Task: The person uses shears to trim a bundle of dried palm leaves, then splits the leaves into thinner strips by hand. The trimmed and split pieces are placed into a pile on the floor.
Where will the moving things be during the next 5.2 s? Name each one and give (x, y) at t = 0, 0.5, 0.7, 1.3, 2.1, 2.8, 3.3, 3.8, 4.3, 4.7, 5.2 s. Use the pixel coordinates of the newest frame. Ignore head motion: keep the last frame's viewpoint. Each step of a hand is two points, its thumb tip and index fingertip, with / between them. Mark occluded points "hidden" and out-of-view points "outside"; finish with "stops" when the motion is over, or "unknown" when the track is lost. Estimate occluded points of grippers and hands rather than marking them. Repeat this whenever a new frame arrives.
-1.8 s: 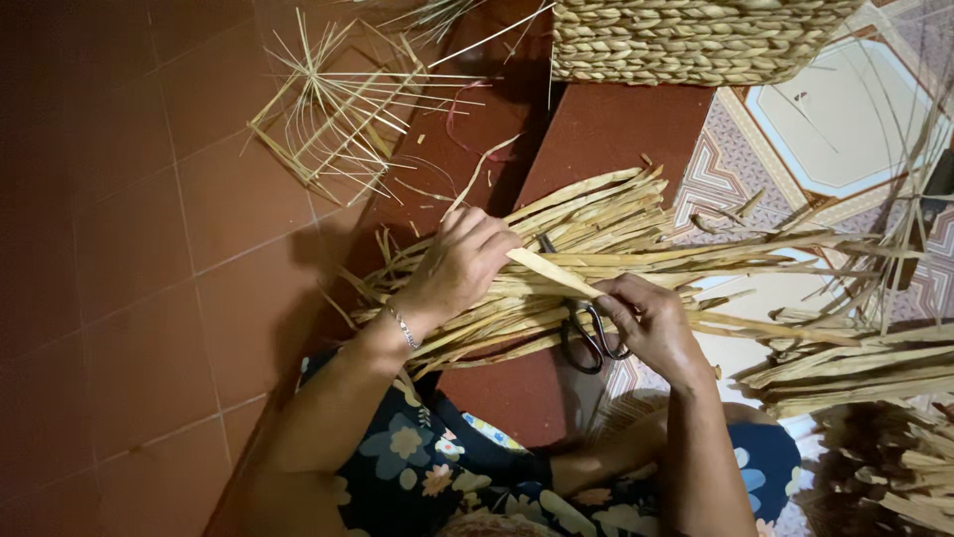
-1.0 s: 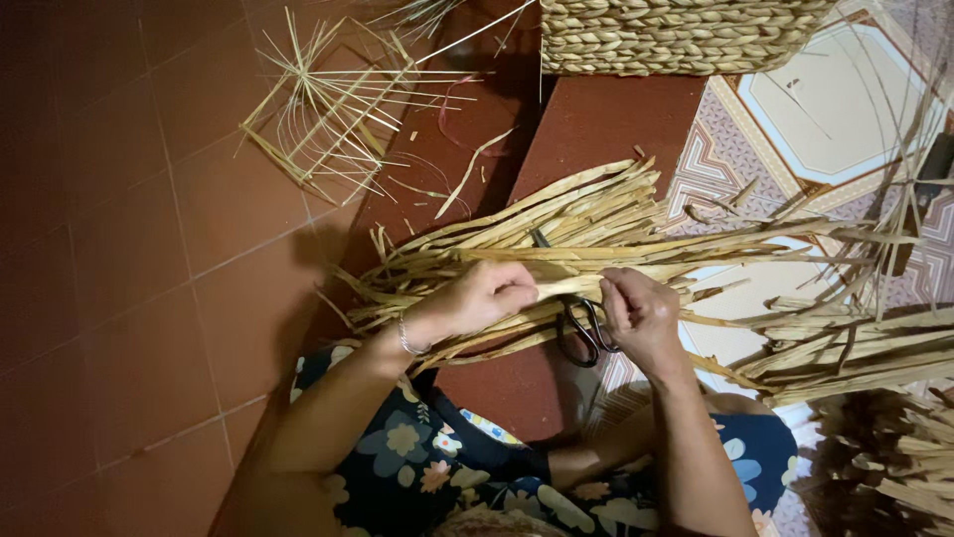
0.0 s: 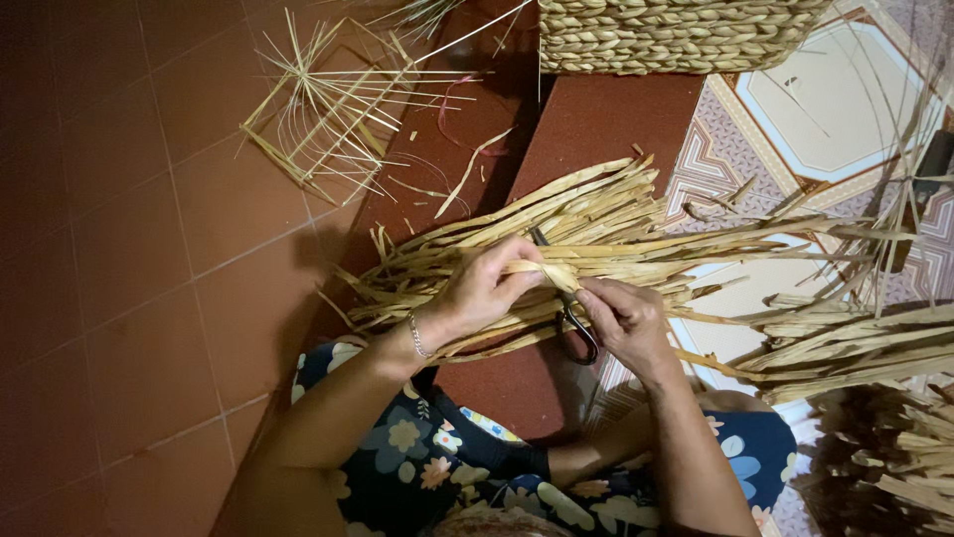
pale dried leaf strip: (569, 280) (574, 300) (572, 303) (571, 301) (616, 268) (601, 272) (626, 281) (691, 253) (736, 271) (784, 280) (820, 290)
left hand: (539, 273)/(536, 265) (566, 315)/(571, 290) (566, 318)/(571, 286) (564, 297)/(566, 295) (467, 235)/(489, 235) (585, 294)/(584, 302) (607, 298)/(612, 319) (679, 269)/(679, 292) (695, 314)/(689, 341) (714, 341)/(708, 369) (707, 373)/(708, 400)
right hand: (582, 292)/(579, 284) (580, 293)/(578, 289) (583, 296)/(583, 288) (581, 299)/(581, 295) (661, 287)/(661, 282) (608, 280)/(615, 265) (672, 240)/(652, 237) (732, 209)/(706, 221) (850, 177)/(837, 187) (923, 189)/(893, 200) (946, 213)/(932, 225)

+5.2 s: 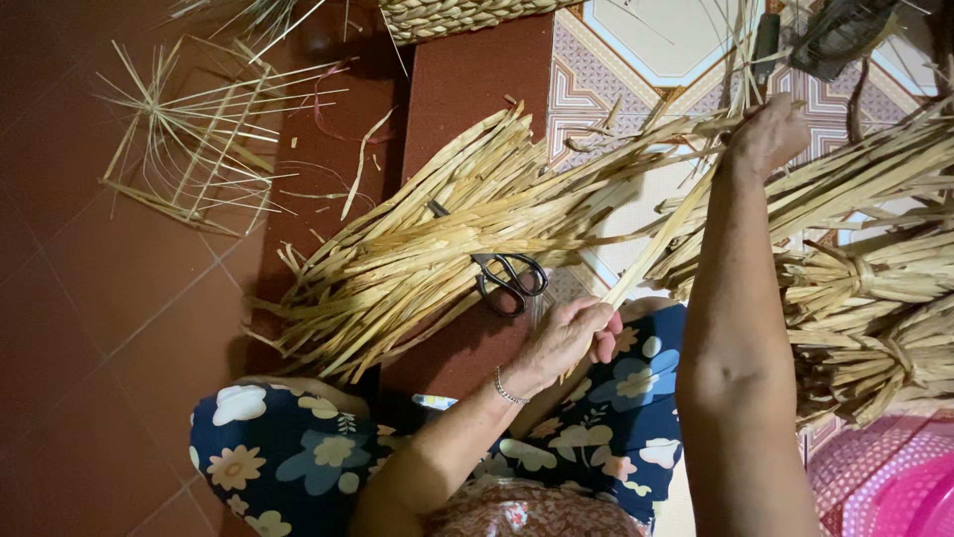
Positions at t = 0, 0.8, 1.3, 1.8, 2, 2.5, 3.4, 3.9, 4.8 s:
pale dried leaf strip: (690, 201) (731, 217) (843, 207) hidden hidden hidden hidden hidden hidden
golden dried leaf strip: hidden hidden hidden hidden hidden (481, 248) (543, 257) (489, 226) (459, 241)
left hand: (607, 308)/(615, 331) (594, 343)/(600, 349) (671, 277)/(675, 268) (644, 272)/(640, 268) (575, 259)/(580, 258) (435, 215)/(439, 208) (496, 288)/(500, 256) (436, 258)/(453, 241) (382, 225)/(396, 205)
right hand: (780, 104)/(770, 117) (877, 78)/(844, 108) outside (734, 275)/(698, 226) (707, 266)/(665, 237) (628, 256)/(623, 230) (705, 213)/(688, 199) (616, 216)/(608, 163) (502, 256)/(476, 231)

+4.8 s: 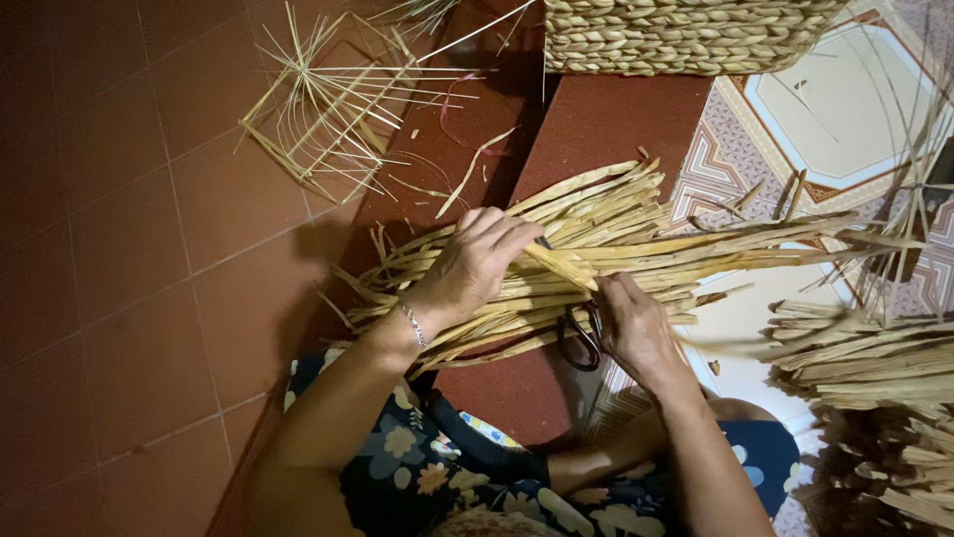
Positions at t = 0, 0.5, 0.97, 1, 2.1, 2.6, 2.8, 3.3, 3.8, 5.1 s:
golden dried leaf strip: (581, 277) (592, 286) (580, 303) (580, 303) (584, 308) (585, 312) (604, 292) (630, 288) (636, 286) (607, 289)
left hand: (515, 243)/(537, 229) (545, 292)/(544, 305) (531, 264)/(535, 263) (529, 264)/(533, 265) (574, 318)/(571, 298) (576, 308)/(578, 300) (551, 276)/(566, 271) (490, 272)/(495, 272) (576, 306)/(585, 281) (548, 274)/(571, 264)
right hand: (614, 303)/(596, 271) (606, 283)/(605, 279) (593, 307)/(584, 309) (595, 304)/(585, 308) (591, 306)/(594, 301) (590, 312)/(590, 300) (599, 318)/(600, 280) (670, 300)/(676, 291) (660, 288)/(668, 292) (624, 298)/(623, 293)

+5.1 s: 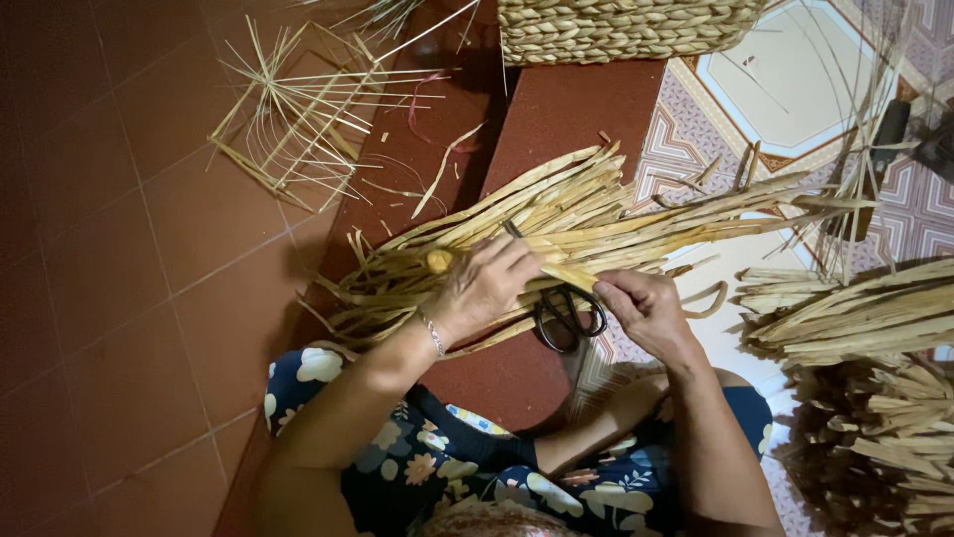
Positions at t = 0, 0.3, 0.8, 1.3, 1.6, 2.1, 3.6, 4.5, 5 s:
golden dried leaf strip: (581, 279) (578, 282) (579, 284) (584, 291) (582, 299) (574, 298) (727, 185) (759, 229) (789, 245)
left hand: (523, 268)/(545, 257) (551, 286)/(549, 301) (546, 280)/(549, 262) (571, 309)/(571, 283) (580, 319)/(586, 276) (563, 294)/(571, 286) (716, 210)/(719, 225) (669, 306)/(659, 331) (649, 335)/(650, 354)
right hand: (598, 286)/(597, 282) (598, 274)/(595, 276) (597, 290)/(590, 288) (598, 281)/(600, 281) (590, 289)/(595, 284) (585, 299)/(585, 292) (738, 165)/(711, 174) (861, 149)/(859, 148) (936, 152)/(933, 151)

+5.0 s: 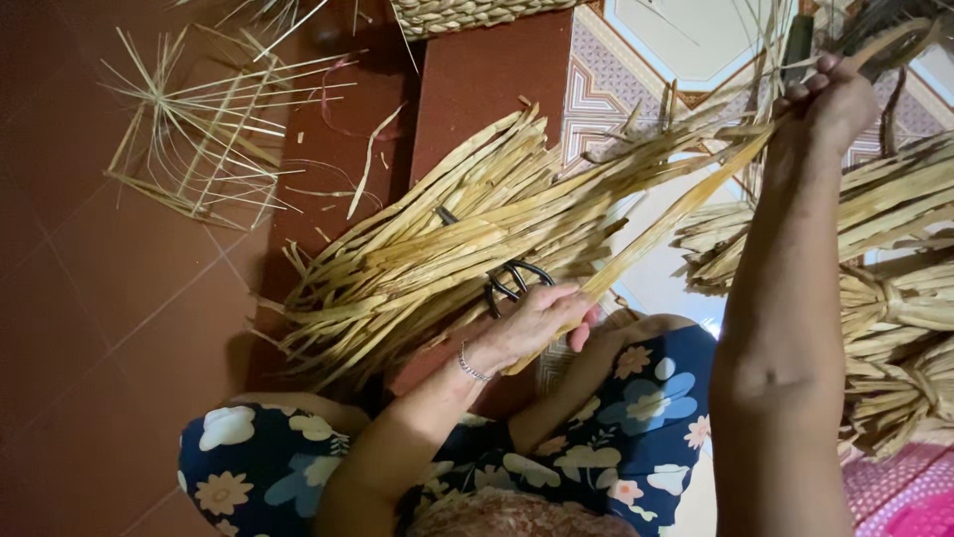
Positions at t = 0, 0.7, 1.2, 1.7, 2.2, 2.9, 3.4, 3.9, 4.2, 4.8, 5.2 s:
golden dried leaf strip: (708, 185) (586, 182) (608, 184) (637, 173) (697, 169) (893, 237) hidden hidden hidden hidden hidden
long tapered dried leaf strip: hidden hidden hidden hidden hidden hidden hidden (596, 212) (614, 207) (511, 259) (521, 250)
left hand: (587, 302)/(592, 320) (549, 267)/(559, 287) (559, 284)/(560, 312) (550, 301)/(550, 319) (543, 292)/(553, 292) (494, 253)/(499, 247) (482, 216)/(478, 214) (527, 274)/(531, 266) (502, 263)/(504, 251) (438, 243)/(448, 221) (473, 261)/(464, 277)
right hand: (831, 68)/(828, 67) (577, 207)/(558, 219) (602, 191)/(588, 202) (624, 183)/(609, 195) (677, 189)/(664, 171) (927, 230)/(933, 241) (702, 200)/(697, 201) (627, 172)/(610, 174) (631, 188)/(622, 211) (523, 269)/(511, 247) (533, 250)/(533, 244)

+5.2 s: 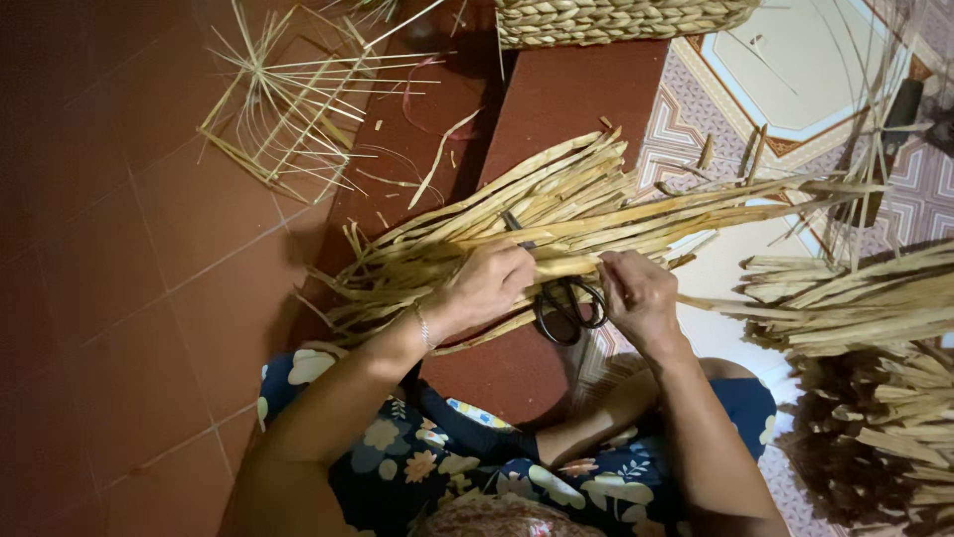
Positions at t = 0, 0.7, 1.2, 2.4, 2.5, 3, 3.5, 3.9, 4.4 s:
long tapered dried leaf strip: (589, 265) (585, 271) (582, 285) (594, 261) (591, 269) (576, 270) (576, 267) (576, 272) (581, 287)
left hand: (538, 268)/(526, 282) (548, 267)/(550, 266) (569, 304)/(583, 266) (539, 275)/(547, 262) (538, 276)/(559, 240) (515, 254)/(535, 237) (539, 273)/(543, 263) (552, 276)/(549, 277) (574, 306)/(581, 265)
right hand: (601, 267)/(603, 262) (592, 274)/(596, 270) (591, 278)/(595, 271) (609, 278)/(608, 239) (600, 273)/(588, 243) (596, 284)/(591, 280) (592, 280)/(593, 266) stops

